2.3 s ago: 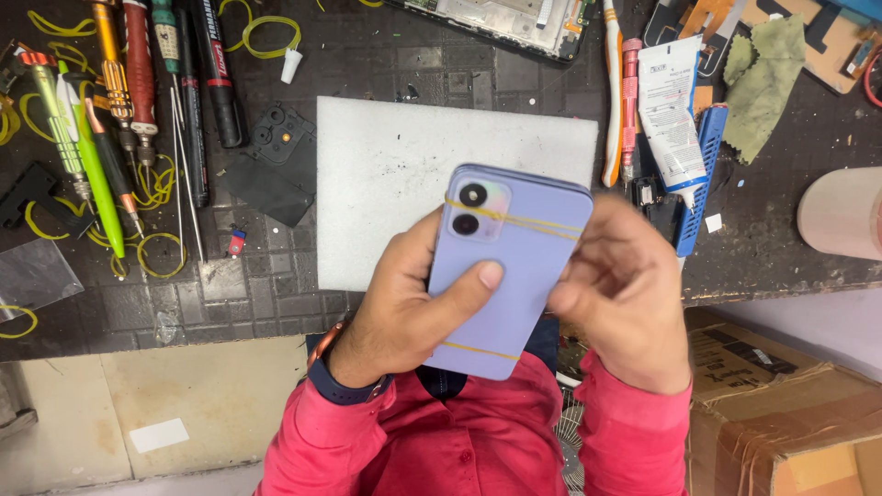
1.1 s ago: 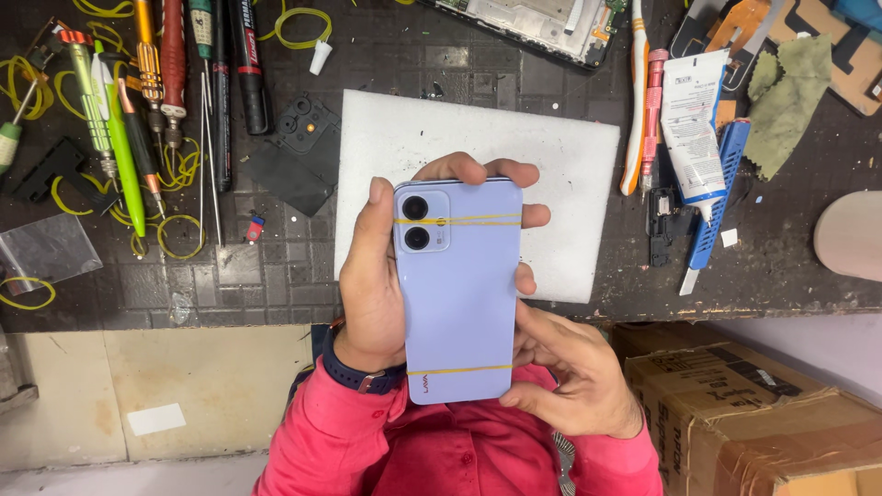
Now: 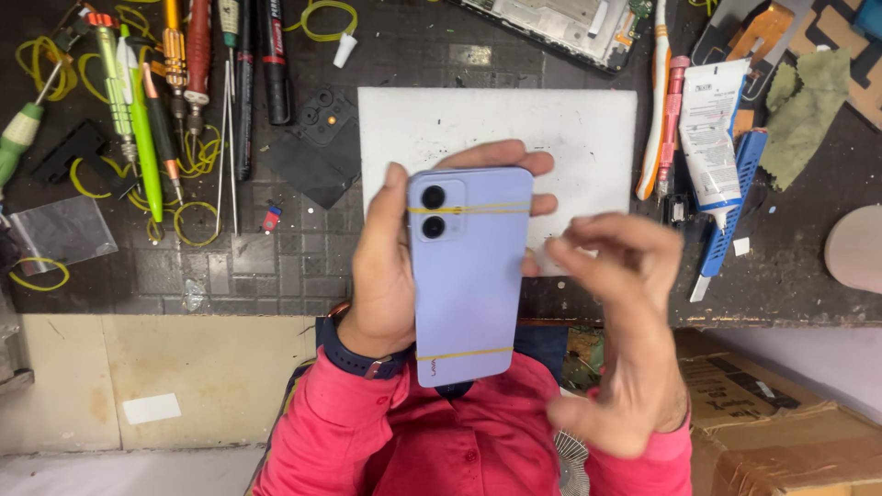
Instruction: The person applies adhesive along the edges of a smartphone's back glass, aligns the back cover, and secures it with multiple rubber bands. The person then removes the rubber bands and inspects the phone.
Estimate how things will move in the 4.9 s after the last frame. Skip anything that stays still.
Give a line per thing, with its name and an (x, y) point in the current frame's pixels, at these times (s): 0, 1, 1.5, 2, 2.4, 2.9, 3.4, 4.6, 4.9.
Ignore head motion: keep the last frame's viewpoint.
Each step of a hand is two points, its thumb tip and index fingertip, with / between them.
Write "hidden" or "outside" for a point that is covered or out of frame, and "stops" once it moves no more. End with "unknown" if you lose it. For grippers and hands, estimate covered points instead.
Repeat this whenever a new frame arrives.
lavender smartphone: (467, 276) (485, 277) (484, 286) (485, 291) (469, 277) (441, 234) (431, 221) outside outside
yellow rubber band: (469, 209) (492, 217) (510, 200) (643, 111) (633, 140) (622, 173) stops
yellow rubber band: (464, 354) (466, 346) (467, 355) (463, 364) (468, 353) (473, 323) (435, 339) (525, 231) (523, 236)
left hand: (385, 161)/(513, 148) (477, 241)/(541, 164) (477, 277)/(539, 195) (470, 277)/(538, 190) (444, 263)/(519, 165) (418, 214)/(458, 91) (416, 193)/(427, 73) outside outside
right hand: (521, 360)/(560, 243) (519, 222)/(532, 215) (540, 189)/(564, 182) (650, 132)/(662, 125) (653, 186)/(606, 149) (517, 282)/(524, 256) (471, 338)/(467, 318) (523, 230)/(539, 222) (515, 232)/(530, 224)

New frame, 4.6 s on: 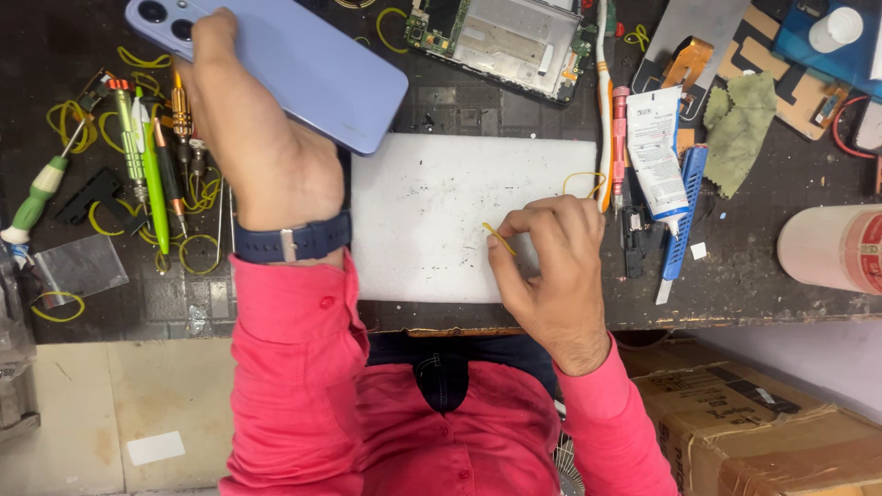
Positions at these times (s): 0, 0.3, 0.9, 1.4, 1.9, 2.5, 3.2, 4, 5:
lavender smartphone: (269, 52) (253, 43) (102, 51) (87, 44) (92, 62) (102, 52) stops
yellow rubber band: (499, 240) (497, 244) (495, 244) (496, 242) (495, 243) (516, 229) (478, 237) (489, 249) (481, 261)
left hand: (216, 21)/outside (197, 9)/(211, 2) (44, 48)/(36, 61) (40, 34)/(39, 44) (15, 43)/(20, 11) (432, 231)/(419, 222) (444, 237)/(433, 227) (445, 245)/(434, 235) (452, 241)/(443, 234)
right hand: (498, 240)/(510, 231) (492, 242)/(503, 233) (488, 244)/(498, 232) (488, 242)/(497, 231) (488, 242)/(497, 230) (533, 235)/(509, 221) (495, 232)/(500, 236) (489, 242)/(515, 260) (490, 243)/(518, 255)

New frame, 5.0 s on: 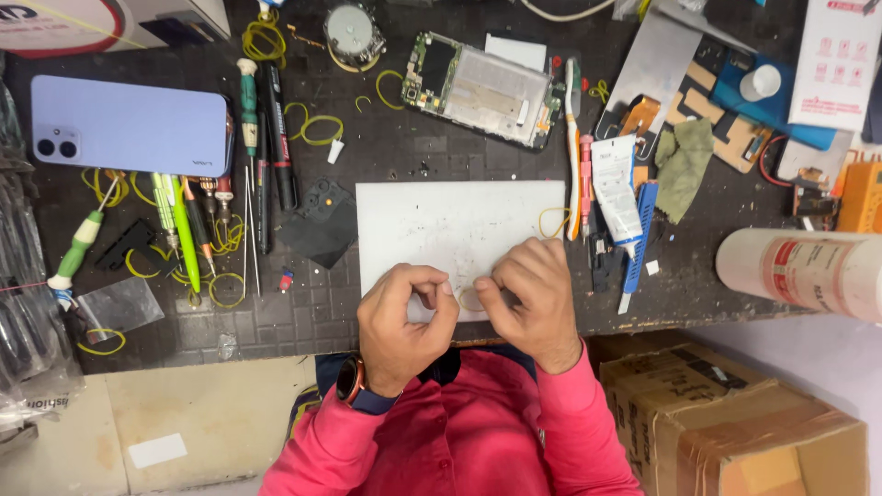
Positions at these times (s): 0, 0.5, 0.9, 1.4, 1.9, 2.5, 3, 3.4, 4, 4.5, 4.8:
lavender smartphone: (131, 127) (131, 127) (131, 127) (131, 127) (131, 127) (131, 127) (137, 121) (126, 117) (417, 154) (459, 266) (440, 274)
yellow rubber band: (470, 299) (718, 166) stops
white foam pad: (463, 251) (470, 270) stops
left hand: (445, 281)/(437, 276) (439, 304)/(434, 300) (455, 299)/(452, 294) (462, 301)/(458, 292) (459, 299)/(455, 295) (456, 303)/(445, 293) (453, 311)/(428, 293) (446, 308)/(429, 293) (419, 303)/(403, 292) (422, 305)/(408, 199) (414, 260)/(450, 178)
right hand: (476, 279)/(501, 289) (532, 259)/(541, 263) (586, 247)/(592, 249) (504, 319)/(523, 286) (695, 227)/(683, 204) (367, 208)/(371, 167) (209, 176)/(171, 65) (185, 177)/(156, 59) (514, 249)/(442, 191) (547, 306)/(444, 310) (513, 313)/(455, 308)

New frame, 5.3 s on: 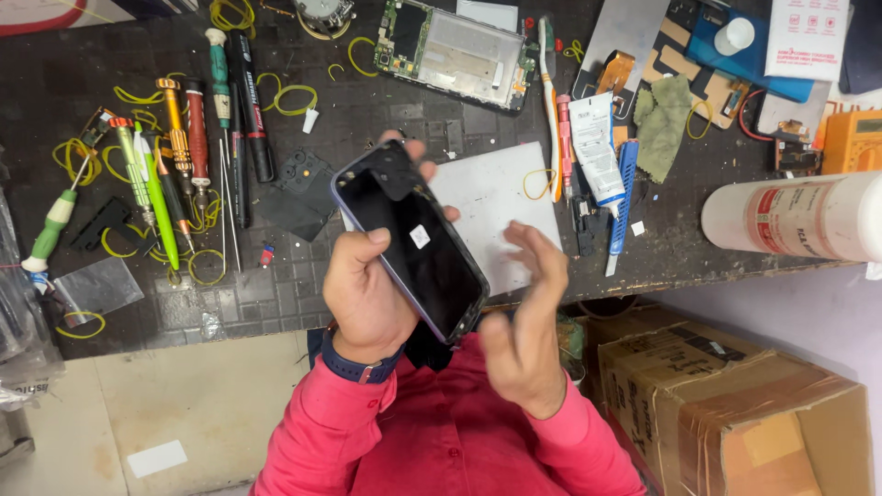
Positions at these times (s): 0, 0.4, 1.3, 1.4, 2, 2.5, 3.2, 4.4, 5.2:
lavender smartphone: (411, 241) (437, 255) (421, 255) (414, 257) (446, 283) (473, 300) (479, 306) (467, 313) (471, 312)
yellow rubber band: (539, 183) (539, 183) (539, 183) (539, 183) (539, 183) (520, 220) (520, 235) (512, 243) (515, 244)
left hand: (378, 232)/(393, 144) (391, 238)/(370, 157) (339, 221)/(438, 171) (333, 223)/(428, 177) (373, 241)/(464, 212) (415, 233)/(500, 209) (479, 300)/(513, 251) (455, 313)/(507, 245) (457, 311)/(504, 260)
right hand: (484, 307)/(500, 243) (472, 314)/(479, 288) (517, 305)/(518, 274) (533, 295)/(543, 257) (539, 217)/(542, 194) (530, 229)/(528, 229) (524, 246)/(532, 236) (515, 261)/(521, 254) (526, 250)/(528, 249)

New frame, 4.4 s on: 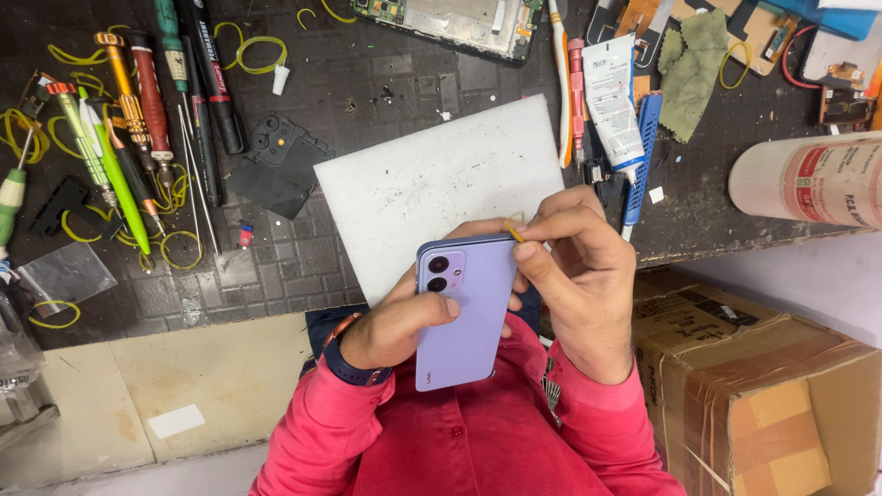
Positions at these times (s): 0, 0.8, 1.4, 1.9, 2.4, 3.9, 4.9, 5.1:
lavender smartphone: (463, 311) (467, 311) (443, 287) (448, 275) (455, 289) (388, 260) (395, 267) (387, 267)
yellow rubber band: (514, 230) (518, 231) (513, 235) (452, 282) (519, 280) (437, 304) (445, 315) (432, 316)
left hand: (450, 311)/(509, 227) (452, 310)/(505, 245) (428, 268)/(471, 209) (428, 228)/(435, 199) (428, 258)/(466, 188) (348, 200)/(359, 159) (359, 211)/(356, 161) (356, 213)/(348, 161)
right hand: (518, 248)/(525, 240) (531, 235)/(533, 234) (574, 279)/(569, 288) (471, 343)/(478, 329) (518, 323)/(528, 312) (475, 398)/(471, 395) (519, 461)/(529, 444) (515, 480)/(523, 445)

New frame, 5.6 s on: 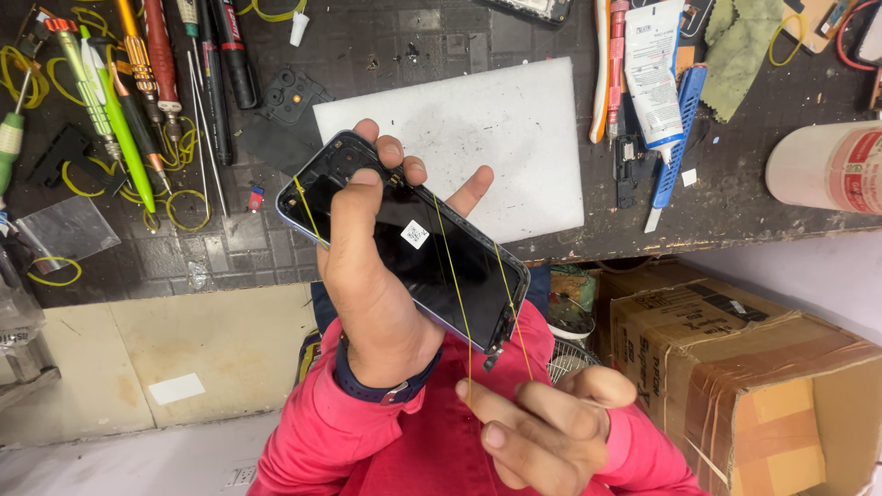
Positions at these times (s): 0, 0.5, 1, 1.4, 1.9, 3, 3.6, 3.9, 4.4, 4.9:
lavender smartphone: (405, 240) (396, 238) (385, 234) (383, 235) (385, 227) (510, 201) (518, 227) (488, 207) (500, 205) (506, 221)
yellow rubber band: (455, 282) (436, 269) (432, 258) (429, 257) (437, 244) (515, 220) (521, 240) (496, 216) (506, 218) (512, 239)
left hand: (370, 181)/(367, 124) (352, 180)/(357, 126) (339, 178)/(342, 128) (339, 183)/(333, 130) (360, 176)/(334, 127) (457, 182)/(465, 120) (477, 189)/(487, 137) (443, 151)/(450, 104) (453, 158)/(485, 158) (447, 174)/(455, 90)
right hand: (498, 414)/(505, 419) (474, 391)/(485, 421) (484, 375)/(473, 374) (483, 378)/(458, 361) (475, 381)/(482, 375) (554, 259)/(558, 232) (551, 271)/(550, 249) (500, 340)/(545, 222) (495, 326)/(547, 222) (505, 335)/(549, 233)

